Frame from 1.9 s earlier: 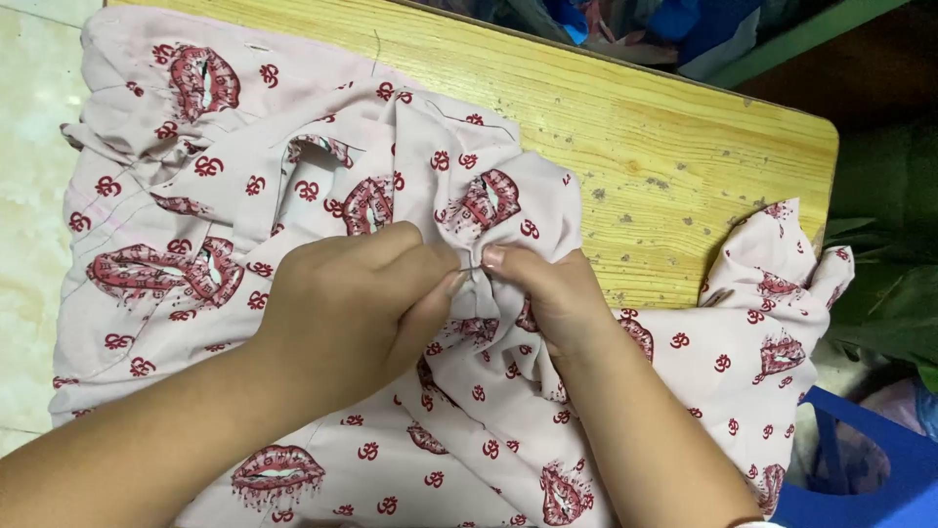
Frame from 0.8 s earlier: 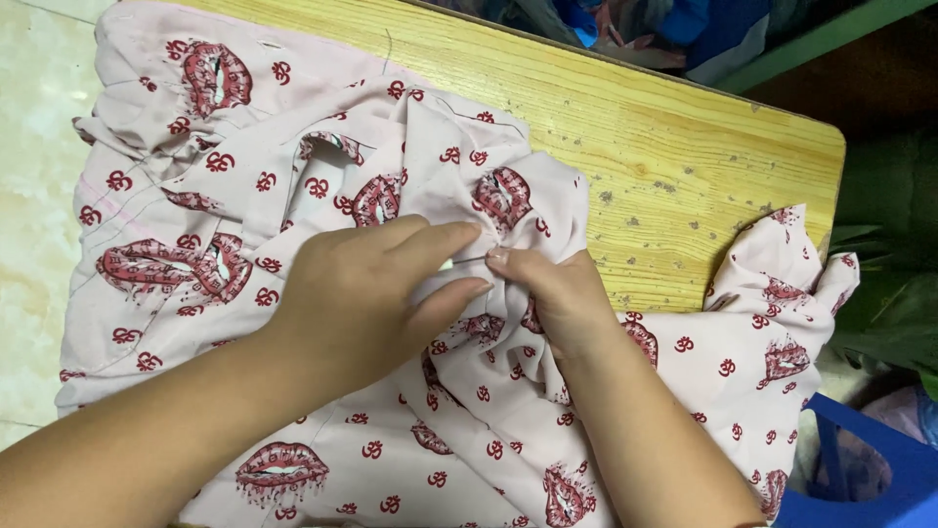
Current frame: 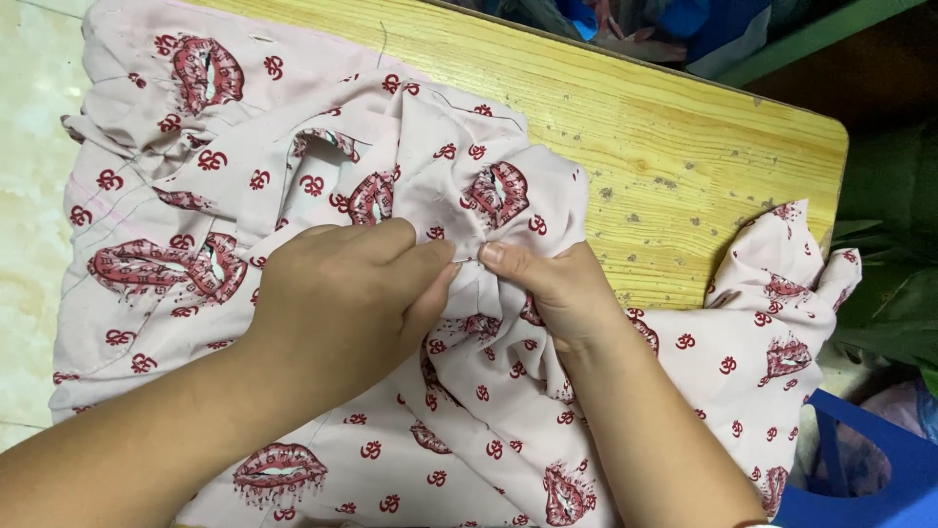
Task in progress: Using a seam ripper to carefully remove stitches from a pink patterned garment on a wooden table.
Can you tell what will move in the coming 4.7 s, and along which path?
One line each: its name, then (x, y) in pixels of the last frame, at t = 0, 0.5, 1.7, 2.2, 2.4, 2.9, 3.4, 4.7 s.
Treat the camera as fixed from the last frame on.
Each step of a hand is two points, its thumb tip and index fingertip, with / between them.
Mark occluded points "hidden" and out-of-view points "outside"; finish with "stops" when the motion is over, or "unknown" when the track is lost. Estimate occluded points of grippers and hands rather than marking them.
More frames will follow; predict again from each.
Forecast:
left hand: (445, 257)/(429, 270) (445, 265)/(431, 272) (442, 261)/(436, 276) (445, 260)/(440, 279) (446, 258)/(450, 278) (443, 258)/(439, 279) (447, 264)/(455, 275) (442, 257)/(435, 283)
right hand: (479, 255)/(478, 202) (484, 256)/(480, 192) stops

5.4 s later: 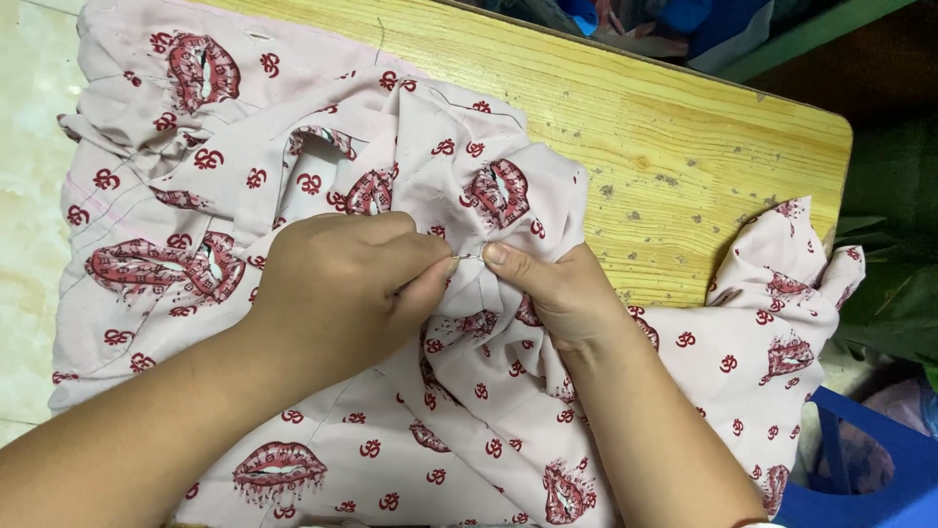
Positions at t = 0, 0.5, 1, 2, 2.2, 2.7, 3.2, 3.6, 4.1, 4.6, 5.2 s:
right hand: (484, 255)/(479, 206) (482, 257)/(478, 201) (482, 257)/(478, 210) (479, 260)/(476, 208) (481, 261)/(477, 220) (481, 260)/(477, 200) (480, 262)/(479, 212) (482, 260)/(482, 204) (482, 260)/(478, 211) (481, 260)/(478, 229) (479, 260)/(477, 217)

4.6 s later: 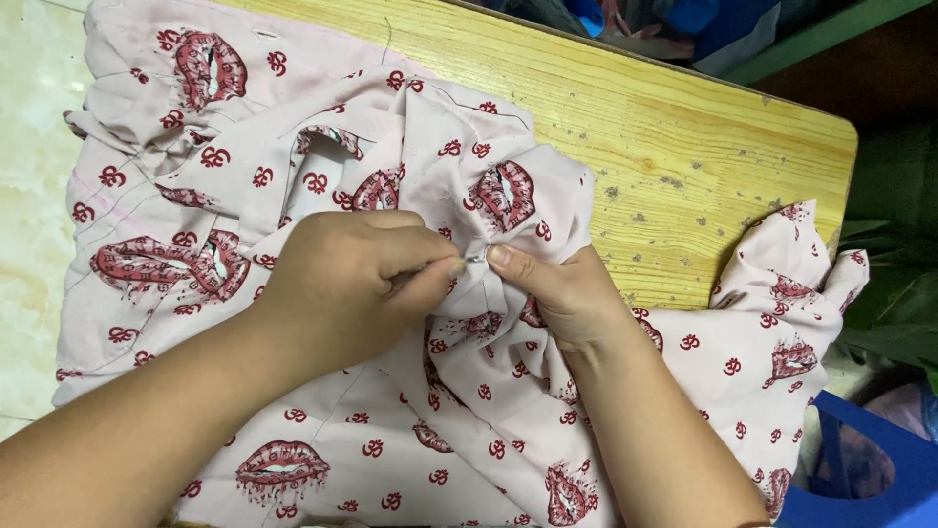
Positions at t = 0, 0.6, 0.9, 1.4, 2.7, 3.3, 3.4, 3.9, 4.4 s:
white-handled seam ripper: (462, 261) (459, 256) (420, 264) (458, 255) stops
left hand: (449, 259)/(434, 289) (445, 253)/(431, 281) (447, 262)/(420, 297) (445, 255)/(443, 274) (442, 248)/(430, 274) (443, 249)/(432, 275) (443, 247)/(431, 273) (444, 250)/(432, 276) (444, 251)/(444, 272)
right hand: (487, 260)/(484, 228) (485, 259)/(483, 217) (485, 263)/(483, 215) (486, 261)/(482, 219) (486, 258)/(485, 210) (488, 257)/(486, 217) (488, 256)/(487, 214) (488, 255)/(488, 203) (486, 255)/(489, 200)

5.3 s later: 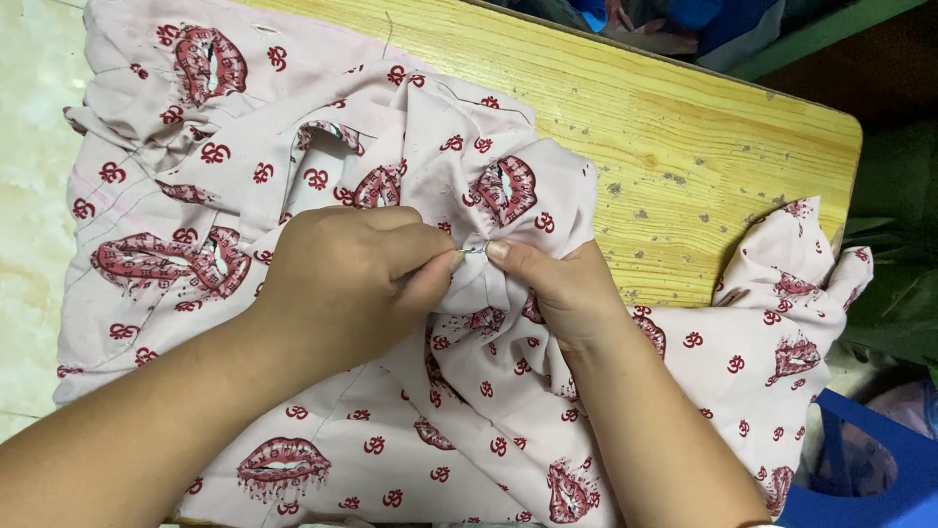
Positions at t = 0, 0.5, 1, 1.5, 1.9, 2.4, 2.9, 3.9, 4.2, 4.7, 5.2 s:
white-handled seam ripper: (462, 251) (462, 249) (462, 250) (461, 255) (462, 257) (461, 246) (461, 249) (431, 245) (432, 246) (427, 258) (463, 256)
left hand: (446, 250)/(426, 276) (443, 247)/(429, 275) (443, 246)/(430, 274) (444, 250)/(435, 278) (454, 253)/(440, 278) (445, 243)/(430, 269) (446, 250)/(440, 268) (468, 250)/(472, 262) (456, 250)/(458, 276) (452, 256)/(428, 270) (443, 252)/(428, 272)
right hand: (488, 250)/(490, 206) (489, 252)/(489, 211) (488, 251)/(490, 204) (486, 253)/(488, 204) (490, 252)/(492, 225) (488, 250)/(489, 219) (488, 252)/(488, 210) (481, 267)/(485, 246) (455, 287)/(454, 230) (486, 268)/(490, 239) (488, 269)/(492, 218)

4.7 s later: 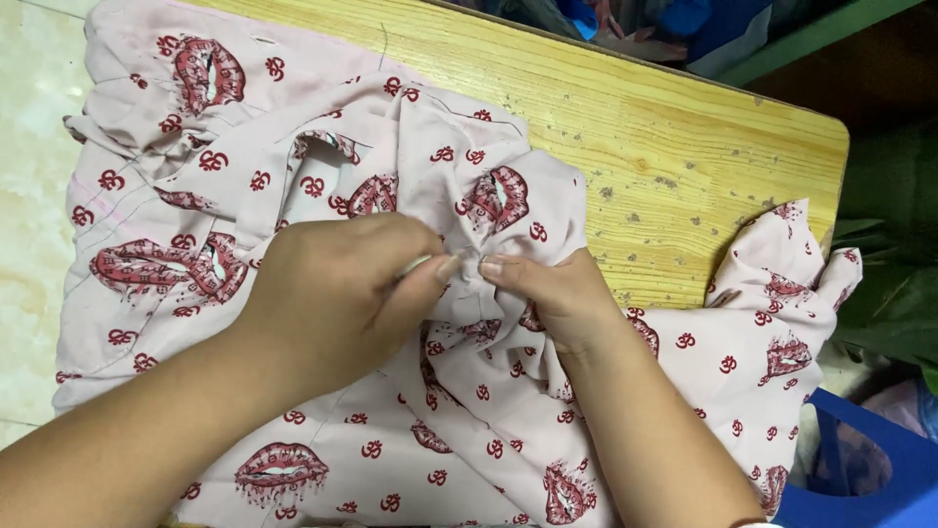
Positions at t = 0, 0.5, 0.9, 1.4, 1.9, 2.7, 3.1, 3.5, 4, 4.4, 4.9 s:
pink garment with red lip print: (475, 330) (477, 331) (476, 330) (476, 328) (470, 336) (472, 328) (471, 318) (464, 293) (470, 299) (481, 299) (474, 282)
white-handled seam ripper: (422, 263) (457, 260) (456, 258) (397, 300) (455, 290) (429, 284) (345, 198) hidden hidden hidden (354, 193)
left hand: (447, 260)/(423, 274) (438, 256)/(423, 276) (438, 254)/(425, 276) (445, 281)/(416, 310) (461, 291)/(492, 276) (472, 300)/(453, 322) (408, 209)/(407, 227) outside outside outside (356, 209)/(366, 188)
right hand: (481, 272)/(485, 243) (483, 273)/(487, 223) (482, 268)/(486, 208) (481, 266)/(488, 211) (466, 279)/(468, 233) (486, 260)/(493, 261) (483, 247)/(469, 222) (489, 232)/(491, 187) (482, 234)/(482, 183) (494, 223)/(493, 179) (507, 217)/(505, 183)

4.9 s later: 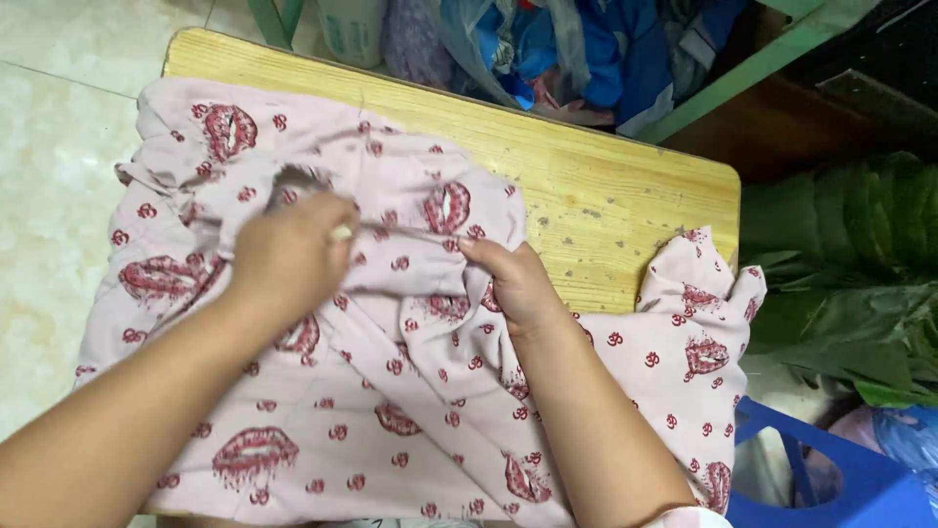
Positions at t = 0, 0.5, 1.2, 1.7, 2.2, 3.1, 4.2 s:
white-handled seam ripper: (342, 233) (394, 241) (284, 164) (369, 243) (334, 275) (350, 241) hidden
left hand: (343, 246)/(352, 230) (422, 256)/(430, 235) (317, 146)/(335, 175) (416, 237)/(444, 240) (349, 263)/(367, 231) (342, 247)/(358, 209) (333, 318)/(370, 278)
right hand: (468, 253)/(467, 228) (465, 261)/(467, 224) (456, 262)/(459, 213) (468, 261)/(459, 237) (485, 226)/(492, 204) (601, 338)/(651, 282) (450, 264)/(453, 218)

